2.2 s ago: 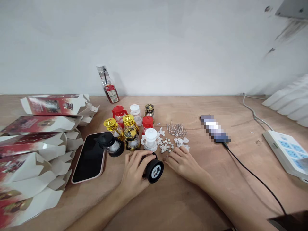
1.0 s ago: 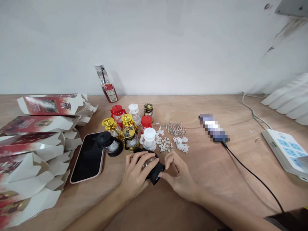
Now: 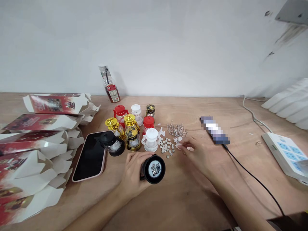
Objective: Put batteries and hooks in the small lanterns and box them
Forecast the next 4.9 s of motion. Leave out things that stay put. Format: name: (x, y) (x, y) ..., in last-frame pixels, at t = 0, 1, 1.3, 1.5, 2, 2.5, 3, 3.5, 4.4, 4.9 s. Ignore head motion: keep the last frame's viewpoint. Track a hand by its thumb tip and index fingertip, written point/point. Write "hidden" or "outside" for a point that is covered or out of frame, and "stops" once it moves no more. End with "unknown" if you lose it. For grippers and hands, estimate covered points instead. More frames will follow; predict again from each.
white battery cover: (179, 146) (166, 171) (166, 172) (167, 175) (166, 174) (166, 175) (166, 172) (166, 173) hidden hidden
left hand: (156, 171)/(153, 157) (159, 172)/(161, 159) (159, 171)/(160, 159) (161, 174)/(162, 161) (161, 174)/(162, 161) (160, 174)/(156, 163) (160, 173)/(157, 162) (160, 174)/(157, 163) (158, 176)/(158, 166) (157, 173)/(159, 165)
right hand: (179, 145)/(179, 145) (174, 166)/(168, 172) (173, 171)/(167, 175) (170, 170)/(170, 174) (170, 169)/(172, 175) (165, 174)/(162, 164) (167, 172)/(166, 170) (166, 171)/(167, 172) (169, 180)/(165, 174) (169, 186)/(164, 175)

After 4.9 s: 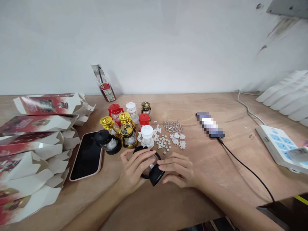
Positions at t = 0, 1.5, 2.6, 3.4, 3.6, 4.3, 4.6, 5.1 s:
black mini lantern: (150, 166) (144, 160) (144, 161) (150, 175) (151, 174) (148, 171) (138, 163) (128, 160)
wire hook handle: hidden hidden hidden hidden hidden hidden (172, 138) (164, 171)
white battery cover: hidden (152, 161) (150, 161) (151, 174) (153, 172) (149, 171) (133, 165) (117, 161)
left hand: (154, 168)/(155, 161) (149, 161)/(144, 152) (148, 161)/(142, 153) (155, 178)/(151, 162) (155, 173)/(152, 161) (154, 171)/(151, 160) (142, 166)/(139, 156) (131, 162)/(123, 151)
right hand: (165, 180)/(159, 169) (159, 167)/(156, 171) (158, 173)/(150, 168) (175, 128)/(175, 129) (172, 131)/(175, 133) (191, 113)/(190, 115) (176, 137)/(171, 134) (165, 180)/(161, 161)

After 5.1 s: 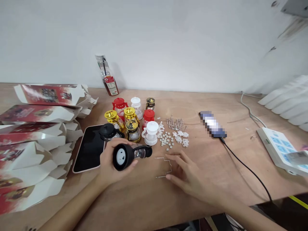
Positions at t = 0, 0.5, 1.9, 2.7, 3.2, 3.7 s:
black mini lantern: (132, 155) (142, 155) (143, 161) (155, 162) (155, 164) (156, 166)
wire hook handle: (167, 167) (166, 164) (164, 163) (164, 162) (163, 167) (161, 172)
left hand: (135, 157)/(128, 146) (141, 154)/(134, 149) (138, 153)/(141, 154) (153, 170)/(148, 159) unknown
right hand: (168, 175)/(163, 157) (165, 173)/(165, 152) (162, 169)/(162, 153) (168, 182)/(156, 183) (157, 196)/(160, 201) (152, 180)/(155, 152)

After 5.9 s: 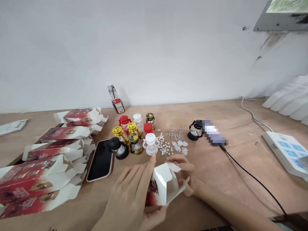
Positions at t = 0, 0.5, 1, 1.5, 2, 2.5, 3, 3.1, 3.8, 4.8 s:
red printed cardboard box: (159, 186) (148, 170) (150, 175) (145, 182) (149, 178) (154, 171) (157, 179) (157, 177) (157, 181) (151, 178)
left hand: (157, 193)/(159, 156) (151, 181)/(165, 160) (157, 181)/(164, 161) (158, 188)/(172, 175) (159, 186)/(171, 169) (162, 183)/(169, 165) (158, 186)/(175, 181) (159, 186)/(176, 180) (159, 191)/(170, 187) (152, 184)/(163, 187)
right hand: (175, 180)/(170, 169) (168, 177)/(166, 168) (177, 178)/(169, 176) (166, 174)/(166, 174) (168, 166)/(163, 161) (170, 160)/(162, 152) (175, 166)/(167, 158) (177, 171)/(166, 160) (175, 164)/(170, 164) (172, 169)/(171, 167)

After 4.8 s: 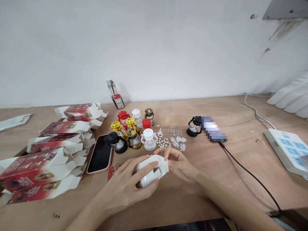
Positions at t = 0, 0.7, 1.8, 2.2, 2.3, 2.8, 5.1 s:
left hand: (147, 177)/(158, 180) (145, 174)/(147, 176) (150, 174)/(158, 177) (153, 173)/(160, 169) (151, 172)/(159, 173) (151, 171)/(157, 163) unknown
right hand: (167, 164)/(167, 161) (166, 165)/(165, 162) (161, 170)/(159, 161) (162, 165)/(160, 157) (161, 166)/(158, 157) (159, 167)/(158, 157) (179, 132)/(183, 119)

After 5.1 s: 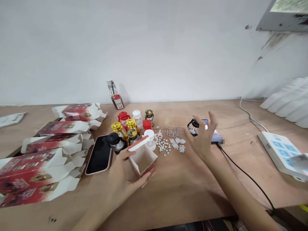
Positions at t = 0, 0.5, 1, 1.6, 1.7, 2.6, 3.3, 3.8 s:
black mini lantern: (193, 128) (176, 154) (157, 146) (149, 157) (149, 160) hidden hidden hidden
red printed cardboard box: hidden hidden (147, 158) (146, 159) (146, 159) (148, 162) (153, 162) (140, 97)
wire hook handle: hidden (186, 135) (166, 137) hidden hidden hidden hidden hidden
right hand: (179, 133)/(183, 121) (185, 152)/(182, 122) (156, 143)/(167, 124) (143, 161)/(146, 155) (144, 160)/(145, 160) (145, 170)/(140, 144) (159, 177)/(149, 157) (138, 99)/(138, 81)

